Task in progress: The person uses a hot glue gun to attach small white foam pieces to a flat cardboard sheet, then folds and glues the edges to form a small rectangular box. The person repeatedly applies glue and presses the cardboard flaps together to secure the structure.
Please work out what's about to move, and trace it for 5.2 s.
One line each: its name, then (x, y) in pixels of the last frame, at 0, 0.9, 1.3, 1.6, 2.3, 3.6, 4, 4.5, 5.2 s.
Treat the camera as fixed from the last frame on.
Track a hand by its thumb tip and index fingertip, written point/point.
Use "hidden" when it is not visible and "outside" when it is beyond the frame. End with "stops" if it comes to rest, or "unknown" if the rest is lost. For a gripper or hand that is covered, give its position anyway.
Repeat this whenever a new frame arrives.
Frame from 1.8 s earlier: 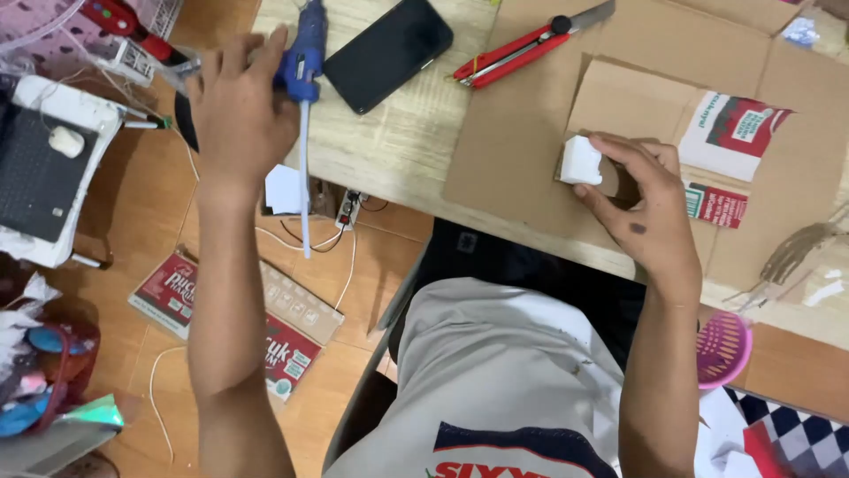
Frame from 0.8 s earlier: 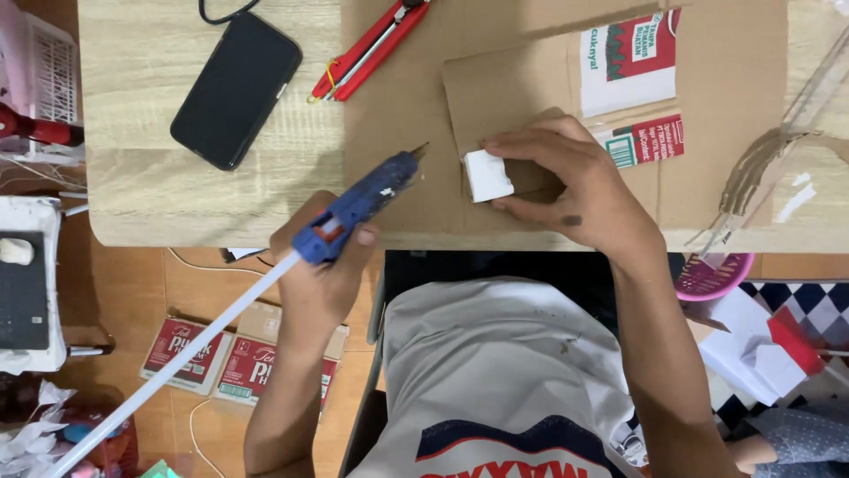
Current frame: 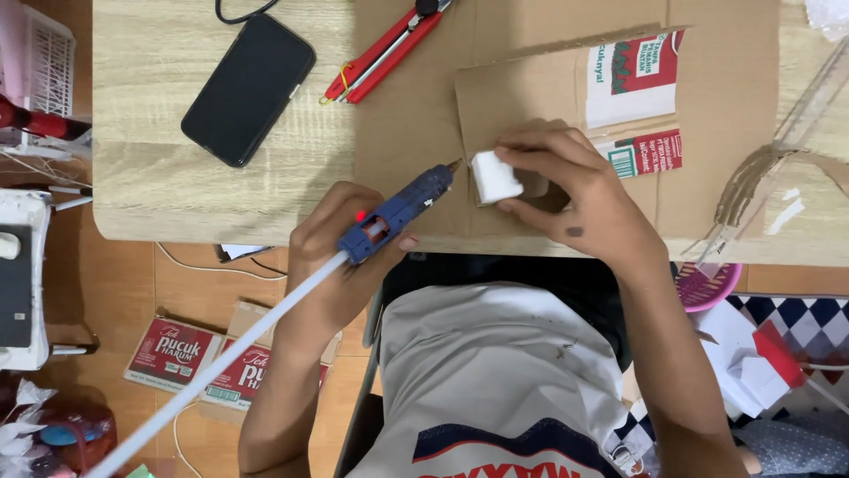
blue hot glue gun: (395, 215) (411, 185) (377, 178) (375, 177) (359, 168) (344, 166) (342, 208) (463, 177) (417, 149)
small white foam block: (495, 177) (520, 158) (504, 177) (499, 177) outside (617, 113) (545, 201) (616, 147) (566, 114)
cardboard piece with red and white print: (570, 117) (570, 117) (570, 117) (570, 117) (668, 98) (559, 142) (554, 158) (538, 187) (564, 194)
left hand: (410, 232)/(386, 227) (420, 188)/(386, 214) (378, 181)/(375, 218) (376, 177)/(383, 219) (356, 169)/(377, 203) (329, 172)/(374, 197) (330, 230)/(378, 231) (449, 187)/(474, 209) (441, 165)/(462, 167)
right hand: (497, 204)/(495, 156) (524, 185)/(527, 137) (509, 203)/(509, 165) (500, 203)/(505, 166) outside (626, 144)/(632, 90) (544, 221)/(558, 191) (582, 183)/(625, 123) (559, 140)/(558, 90)

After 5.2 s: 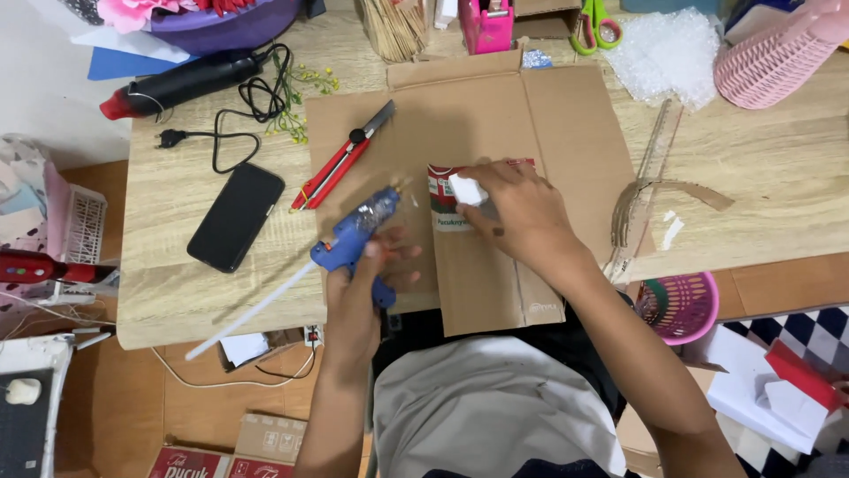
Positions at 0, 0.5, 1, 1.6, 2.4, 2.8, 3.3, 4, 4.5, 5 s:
blue hot glue gun: (356, 232) (391, 186) (389, 174) (396, 159) (411, 141) (406, 153) (393, 168) (401, 195) (401, 212) (398, 190)
small white foam block: (467, 190) (465, 169) (463, 174) (471, 176) (477, 181) (468, 186) (473, 181) stops
cardboard piece with red and white print: (494, 248) (495, 237) (485, 244) (495, 245) (507, 255) (501, 257) (492, 267) (491, 255) stops
left hand: (373, 240)/(395, 239) (445, 216)/(412, 199) (424, 196)/(417, 190) (438, 183)/(435, 175) (456, 181)/(431, 169) (459, 206)/(409, 180) (408, 180)/(395, 182) (417, 199)/(388, 213) (415, 220)/(378, 228) (414, 198)/(389, 203)
right hand: (466, 208)/(458, 175) (475, 181)/(454, 156) (474, 191)/(451, 164) (474, 188)/(457, 163) (477, 200)/(470, 148) (472, 205)/(471, 166) (447, 237)/(454, 199) (432, 228)/(472, 183) stops

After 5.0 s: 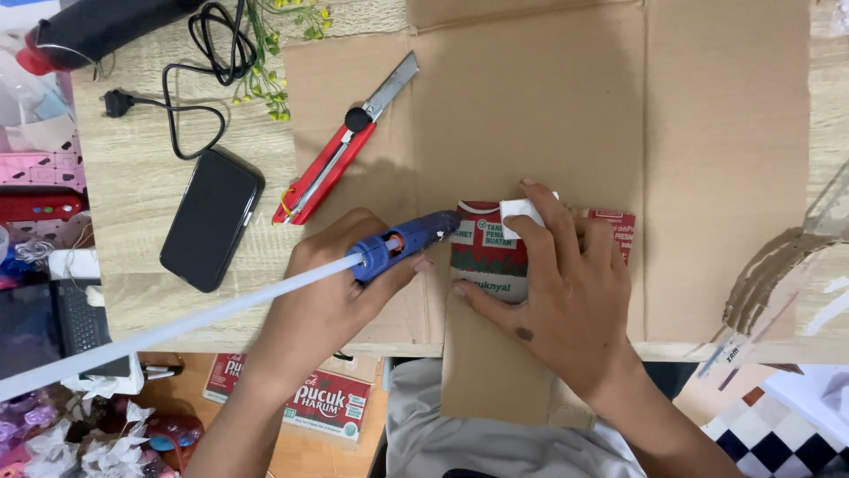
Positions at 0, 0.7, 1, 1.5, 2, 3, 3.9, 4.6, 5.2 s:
left hand: (423, 258)/(388, 259) (423, 255)/(385, 267) (419, 245)/(387, 255) (434, 256)/(385, 261) (433, 254)/(378, 260) (424, 250)/(379, 265) (433, 254)/(391, 260) (436, 271)/(376, 275) (428, 268)/(385, 258)

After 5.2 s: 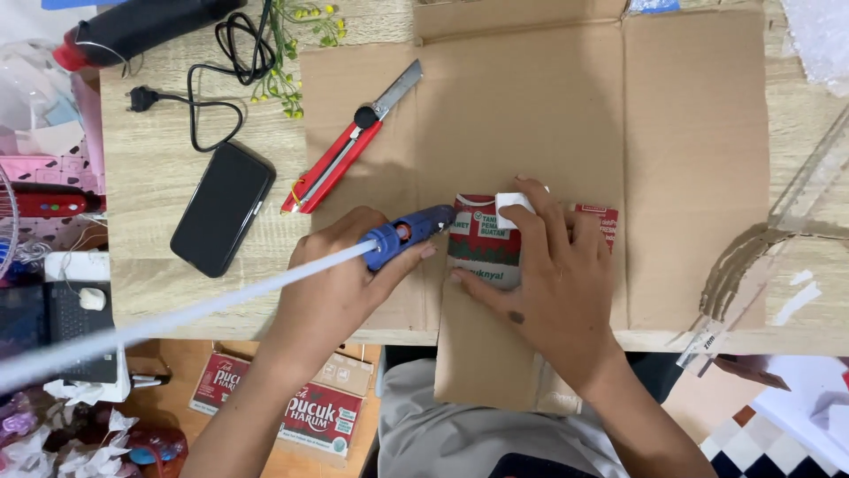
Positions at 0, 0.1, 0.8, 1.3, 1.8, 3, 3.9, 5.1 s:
blue hot glue gun: (407, 232) (413, 237) (412, 235) (429, 217) (433, 219) (431, 233) (432, 232) (420, 238)
small white foam block: (512, 206) (513, 206) (527, 202) (534, 221) stops
left hand: (426, 249)/(387, 240) (434, 253)/(383, 258) (433, 254)/(396, 239) (448, 238)/(414, 223) (456, 234)/(403, 226) (459, 247)/(393, 246) (459, 246)/(392, 242) (444, 252)/(378, 255)
right hand: (453, 263)/(512, 215) (451, 265)/(513, 215) (472, 270)/(531, 202) (463, 277)/(534, 204) stops

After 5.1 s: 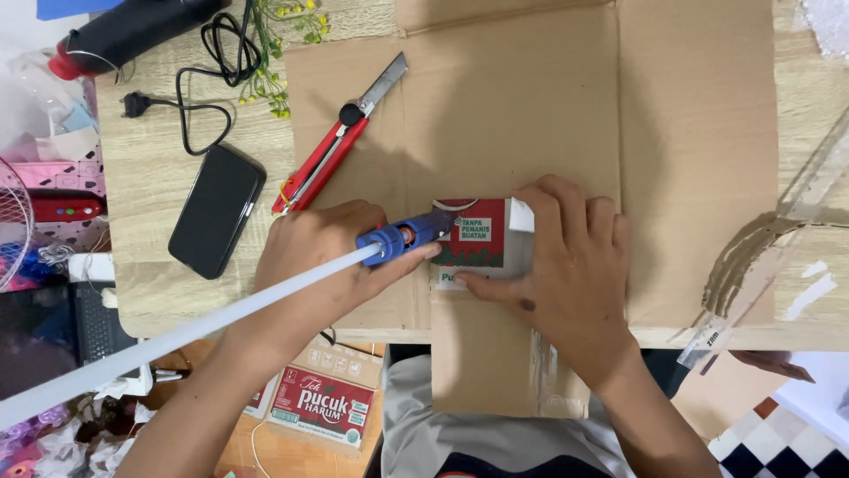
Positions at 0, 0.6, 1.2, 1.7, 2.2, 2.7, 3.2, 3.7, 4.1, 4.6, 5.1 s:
blue hot glue gun: (406, 236) (410, 223) (409, 223) (417, 229) (414, 239) (413, 265) (358, 233) (364, 251) stops
small white foam block: (521, 215) (521, 216) (521, 216) (520, 216) (519, 216) (521, 214) (528, 218) (540, 243) (589, 256) (599, 258) (611, 321)
cardboard piece with red and white print: (515, 307) (515, 307) (515, 307) (515, 307) (515, 307) (515, 307) (515, 307) (527, 319) (566, 324) (571, 307) (572, 331)
left hand: (430, 249)/(364, 254) (437, 233)/(381, 237) (434, 235)/(377, 239) (444, 241)/(380, 247) (440, 250)/(380, 252) (438, 275)/(382, 273) (335, 266)/(327, 233) (465, 313)/(425, 288) (523, 286)/(484, 268) (523, 280)/(531, 247) (547, 338)/(559, 271)
right hand: (453, 271)/(524, 197) (451, 273)/(521, 198) (455, 273)/(524, 197) (453, 276)/(523, 200) (453, 273)/(522, 199) (452, 277)/(523, 198) (464, 286)/(529, 199) (487, 285)/(541, 217) (534, 292)/(590, 226) (591, 273)/(601, 229) (588, 315)/(614, 296)

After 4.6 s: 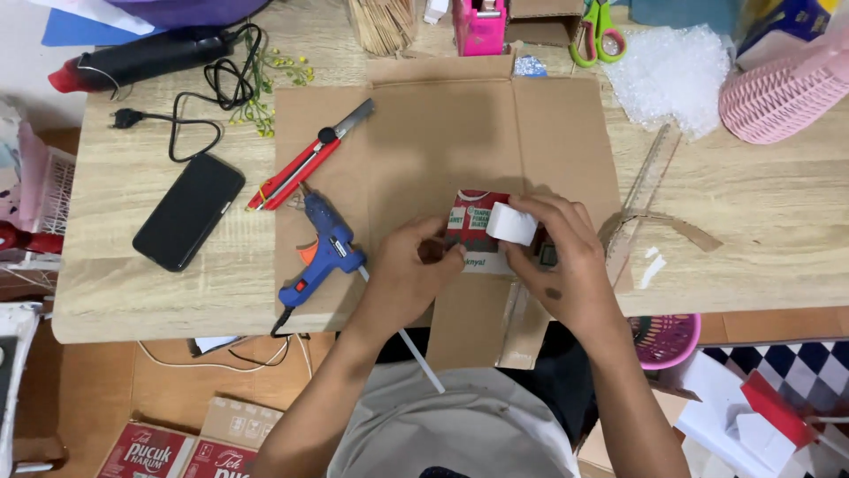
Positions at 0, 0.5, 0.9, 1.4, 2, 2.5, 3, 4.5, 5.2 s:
small white foam block: (511, 224) (518, 245) (511, 289) (524, 315) (519, 304) (525, 307) (526, 315) (525, 309) (516, 321)
cardboard piece with red and white print: (496, 279) (497, 282) (485, 301) (493, 331) (496, 321) (502, 329) (502, 336) (509, 365) (498, 363)
left hand: (460, 247)/(465, 227) (478, 275)/(484, 225) (484, 300)/(504, 270) (488, 323)/(502, 283) (510, 337)/(502, 273) (527, 394)/(507, 275) (489, 354)/(512, 296) (480, 297)/(516, 317) (499, 333)/(513, 284)
right hand: (507, 241)/(509, 199) (504, 251)/(517, 219) (517, 286)/(520, 267) (523, 309)/(535, 297) (521, 313)/(526, 288) (524, 315)/(532, 289) (529, 324)/(529, 296) (507, 326)/(512, 293) (518, 331)/(541, 303)

